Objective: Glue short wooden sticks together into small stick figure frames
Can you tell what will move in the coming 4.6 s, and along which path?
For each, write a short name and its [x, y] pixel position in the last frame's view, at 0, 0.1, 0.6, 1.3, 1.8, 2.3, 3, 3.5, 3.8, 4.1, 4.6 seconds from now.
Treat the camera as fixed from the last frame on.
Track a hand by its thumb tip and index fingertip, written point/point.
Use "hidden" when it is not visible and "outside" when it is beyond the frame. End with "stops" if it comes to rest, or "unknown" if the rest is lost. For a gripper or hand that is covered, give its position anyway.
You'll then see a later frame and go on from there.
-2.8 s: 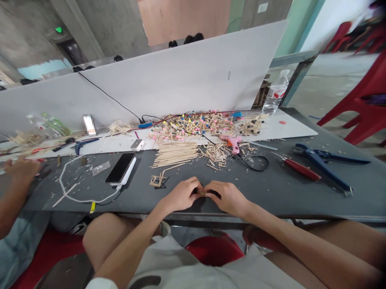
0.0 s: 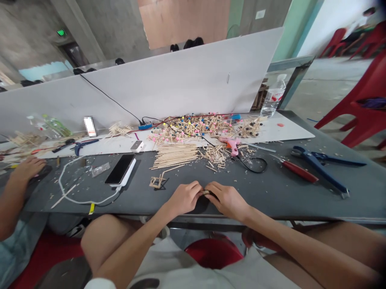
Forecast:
small panel of joined wooden sticks: [204, 193] [204, 192] [205, 191] [205, 192] [206, 191] [206, 192] [206, 191] [207, 186] [207, 186] [205, 185] [206, 188]
left hand: [200, 192]/[200, 195] [201, 192]/[201, 195] [203, 193]/[201, 195] [206, 194]/[201, 196] [204, 192]/[201, 195] [206, 194]/[202, 196] [205, 193]/[201, 196] [203, 189]/[199, 197] [203, 189]/[199, 196] [199, 186]/[201, 185] [201, 188]/[203, 189]
right hand: [208, 193]/[205, 193] [208, 193]/[206, 195] [208, 193]/[205, 192] [209, 192]/[207, 195] [208, 193]/[208, 196] [211, 192]/[208, 194] [211, 191]/[207, 192] [210, 190]/[207, 184] [214, 188]/[208, 183] [216, 182]/[212, 181] [219, 171]/[219, 173]

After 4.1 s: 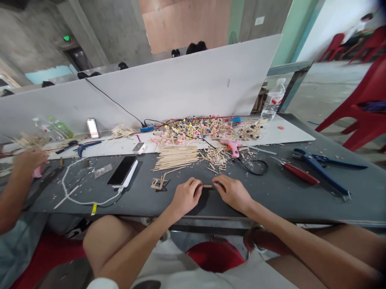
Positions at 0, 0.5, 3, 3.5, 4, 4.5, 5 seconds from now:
short wooden stick: hidden [213, 173] [205, 186] stops
blue cutting pliers: [317, 163] [317, 163] hidden hidden [332, 165] [238, 180] [225, 194]
right hand: [218, 184]/[213, 183] [220, 173]/[220, 174] unknown

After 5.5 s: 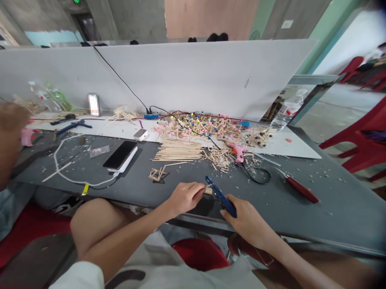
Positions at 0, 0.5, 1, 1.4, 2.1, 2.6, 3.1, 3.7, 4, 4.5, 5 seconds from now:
short wooden stick: [206, 185] [206, 185] [206, 185] [206, 185] [212, 180] [216, 176] [216, 176] [216, 176] [216, 176] [213, 179] [212, 179]
blue cutting pliers: [221, 197] [234, 192] [220, 197] [219, 197] [232, 189] [236, 183] [254, 177] [235, 178] [228, 176] stops
long wooden stick: [177, 164] [177, 164] [177, 164] [177, 164] hidden hidden [188, 163] [182, 165] [179, 165] stops
left hand: [203, 190]/[206, 189] [196, 179]/[198, 179] [204, 189]/[206, 190] [204, 189]/[206, 191] [181, 168]/[187, 166] [179, 170]/[185, 169] [188, 169]/[195, 167] [182, 170]/[191, 167] [199, 177]/[210, 174] [208, 179]/[209, 181] [203, 175]/[205, 178]
right hand: [225, 209]/[225, 210] [229, 198]/[229, 199] [221, 208]/[222, 210] [221, 210]/[222, 212] [229, 189]/[222, 189] [232, 184]/[224, 181] [243, 181]/[240, 176] [231, 188]/[233, 187] [227, 187]/[227, 184] stops

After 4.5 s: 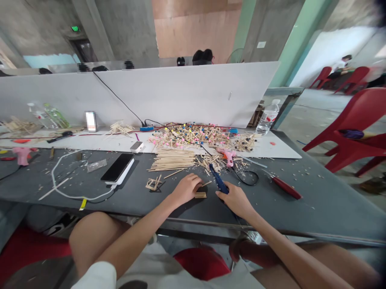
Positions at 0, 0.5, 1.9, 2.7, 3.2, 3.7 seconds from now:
short wooden stick: [206, 184] [205, 184] [198, 186] stops
blue cutting pliers: [220, 181] [218, 181] [212, 196] stops
left hand: [202, 185]/[203, 186] [197, 181]/[199, 184] [195, 189]/[198, 189] stops
right hand: [219, 191]/[219, 190] [218, 191]/[219, 190] [210, 207]/[215, 208] [211, 206]/[214, 207] [211, 206]/[211, 206] [211, 206]/[210, 205]

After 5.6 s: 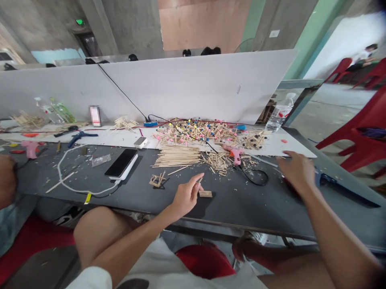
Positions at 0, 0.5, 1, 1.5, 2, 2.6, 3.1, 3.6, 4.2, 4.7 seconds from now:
short wooden stick: [200, 186] [201, 187] [202, 187] [202, 184] [197, 183] [195, 178] [200, 182] [207, 183] stops
pink hot glue gun: [235, 153] [236, 153] [237, 151] [245, 147] [248, 153] [233, 167] [240, 169] [235, 171] stops
left hand: [199, 185]/[204, 176] [201, 187]/[206, 179] [201, 187]/[206, 183] [201, 186]/[204, 186] [200, 184]/[200, 184] [197, 178]/[198, 181] [203, 183]/[204, 185] [205, 186]/[206, 188] stops
right hand: [278, 158]/[284, 154] [238, 157]/[241, 157] [236, 158]/[239, 159] [244, 154]/[243, 159] [243, 163]/[245, 157] [231, 177]/[236, 170] [236, 178]/[243, 180] [235, 179]/[237, 179] stops

